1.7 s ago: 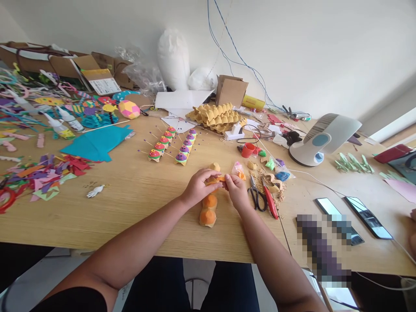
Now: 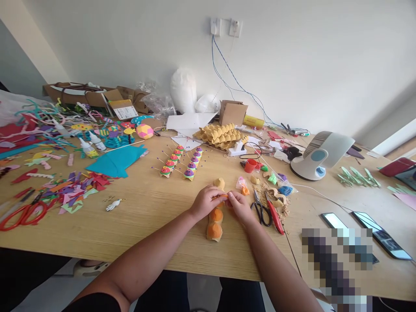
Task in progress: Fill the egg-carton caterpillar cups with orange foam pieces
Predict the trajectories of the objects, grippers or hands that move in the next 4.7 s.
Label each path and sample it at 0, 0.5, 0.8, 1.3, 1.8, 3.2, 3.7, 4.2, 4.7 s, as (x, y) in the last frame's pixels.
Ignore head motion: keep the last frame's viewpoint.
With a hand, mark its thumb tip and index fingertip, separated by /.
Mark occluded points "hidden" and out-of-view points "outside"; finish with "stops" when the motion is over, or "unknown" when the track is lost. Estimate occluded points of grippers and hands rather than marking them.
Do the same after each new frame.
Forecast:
orange foam clay piece: (222, 196) (222, 195) (220, 195) (224, 195) (227, 187) (222, 191) stops
left hand: (226, 197)/(227, 196) (225, 195)/(227, 194) (224, 197)/(228, 189) (226, 196)/(227, 193) (215, 183)/(215, 177) (220, 188)/(218, 181) stops
right hand: (228, 192)/(227, 203) (227, 192)/(226, 201) (227, 193)/(226, 201) (228, 192)/(227, 203) (231, 189)/(230, 193) (222, 193)/(223, 191) (224, 192)/(226, 188) stops

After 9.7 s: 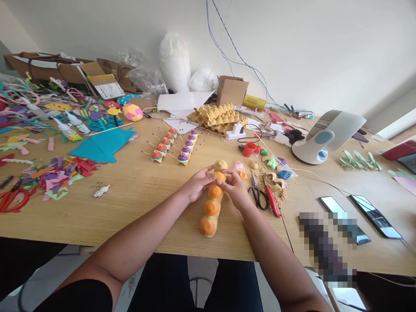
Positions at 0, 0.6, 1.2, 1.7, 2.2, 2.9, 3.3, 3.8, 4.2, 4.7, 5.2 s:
orange foam clay piece: (220, 177) (218, 177) (219, 176) (220, 180) (221, 181) (218, 182) (218, 182) (218, 186) (218, 186) (218, 186) (215, 186)
left hand: (218, 176)/(219, 165) (220, 180)/(217, 163) (216, 179)/(221, 166) (218, 178)/(223, 168) (219, 182)/(223, 169) (217, 175)/(220, 173) (214, 171)/(219, 173) (219, 178)/(221, 174) stops
right hand: (217, 181)/(221, 173) (221, 179)/(222, 173) (225, 178)/(223, 172) (226, 176)/(226, 174) (226, 176)/(226, 177) (223, 178)/(225, 178) (225, 176)/(226, 177) (223, 179)/(228, 181) (223, 177)/(226, 182) (222, 179)/(226, 182) (219, 180)/(225, 183)

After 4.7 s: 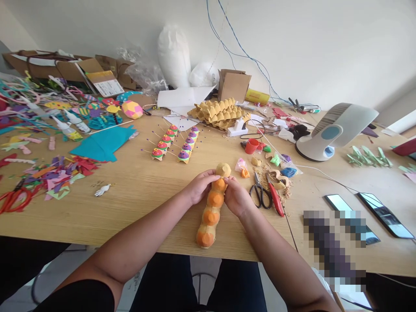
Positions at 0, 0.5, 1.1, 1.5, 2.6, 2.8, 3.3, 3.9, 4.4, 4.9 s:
egg-carton caterpillar strip with orange tops: (214, 203) (212, 202) (216, 199) (216, 198) (221, 194) (221, 195) (218, 196) (219, 198) (213, 196) (213, 197)
orange foam clay piece: (220, 185) (216, 184) (221, 179) stops
left hand: (221, 176)/(224, 174) (221, 177)/(222, 175) (219, 173)/(224, 169) (217, 170)/(224, 168) (221, 178)/(219, 167) (220, 179)/(221, 168) (220, 181)/(220, 169) (216, 175)/(219, 171) stops
right hand: (224, 178)/(228, 180) (221, 179)/(227, 181) (228, 175)/(231, 176) (227, 176)/(233, 174) (224, 179)/(225, 168) stops

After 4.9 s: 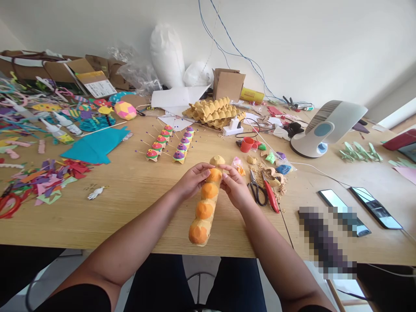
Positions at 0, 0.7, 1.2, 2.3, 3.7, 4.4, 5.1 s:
egg-carton caterpillar strip with orange tops: (209, 196) (211, 197) (212, 200) (215, 200) (213, 203) (214, 199) (218, 191)
orange foam clay piece: (215, 175) (216, 179) (217, 181) (218, 183) (216, 184) (216, 180) (217, 172)
left hand: (210, 171)/(213, 169) (212, 172)/(215, 171) (214, 175)/(214, 174) (215, 176)/(218, 179) (216, 176)/(221, 178) (213, 169)/(219, 176) (215, 173)/(217, 175)
right hand: (222, 174)/(220, 168) (224, 172)/(227, 174) (223, 173)/(228, 178) (224, 175)/(230, 176) (222, 176)/(227, 177) (221, 175)/(228, 175) (221, 173)/(229, 173)

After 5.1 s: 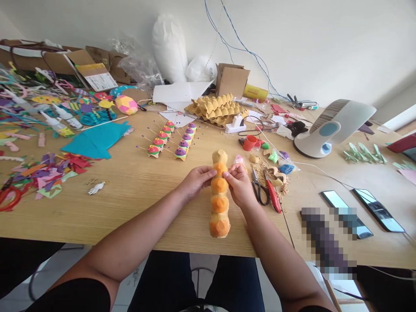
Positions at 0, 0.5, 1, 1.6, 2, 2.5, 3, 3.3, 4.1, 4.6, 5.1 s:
egg-carton caterpillar strip with orange tops: (220, 190) (217, 189) (214, 190) (213, 191) (214, 193) (216, 194) (221, 197) (219, 195) (217, 196) (217, 203) (217, 203)
orange foam clay piece: (220, 170) (220, 169) (220, 169) (219, 171) (220, 172) (220, 173) (223, 178) (223, 175) (221, 178) (222, 185) (222, 185)
left hand: (217, 171)/(219, 173) (215, 170)/(219, 173) (215, 170)/(219, 173) (213, 169)/(218, 173) (213, 170)/(218, 175) (215, 174)/(218, 175) (218, 178)/(218, 180) (218, 176)/(219, 178) (216, 172)/(220, 177) (219, 178)/(221, 181) (218, 177)/(219, 181)
right hand: (223, 172)/(232, 171) (223, 172)/(230, 172) (222, 174)/(231, 171) (226, 172)/(231, 171) (227, 171)/(231, 172) (228, 170)/(232, 171) (230, 169)/(235, 170) (233, 167)/(235, 170) (228, 171)/(232, 170) (225, 176)/(228, 169) (226, 176)/(227, 169)

